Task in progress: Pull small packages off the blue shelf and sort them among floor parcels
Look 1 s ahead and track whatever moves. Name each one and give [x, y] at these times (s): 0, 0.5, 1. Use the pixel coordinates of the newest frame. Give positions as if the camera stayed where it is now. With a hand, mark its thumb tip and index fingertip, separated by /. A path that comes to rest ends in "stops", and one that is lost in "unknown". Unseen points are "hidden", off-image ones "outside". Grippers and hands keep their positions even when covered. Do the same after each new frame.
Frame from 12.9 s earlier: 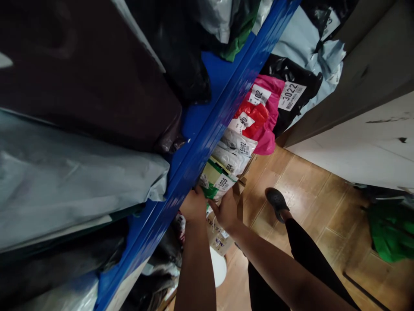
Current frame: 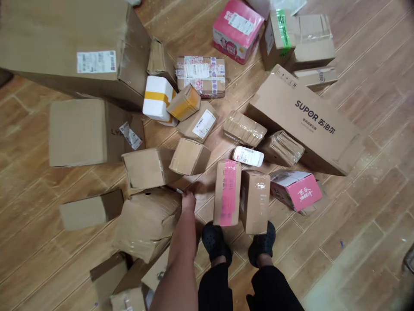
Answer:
flat white padded mailer: hidden outside [253, 261]
left hand: [191, 197]/[192, 196] outside [242, 257]/[237, 243]

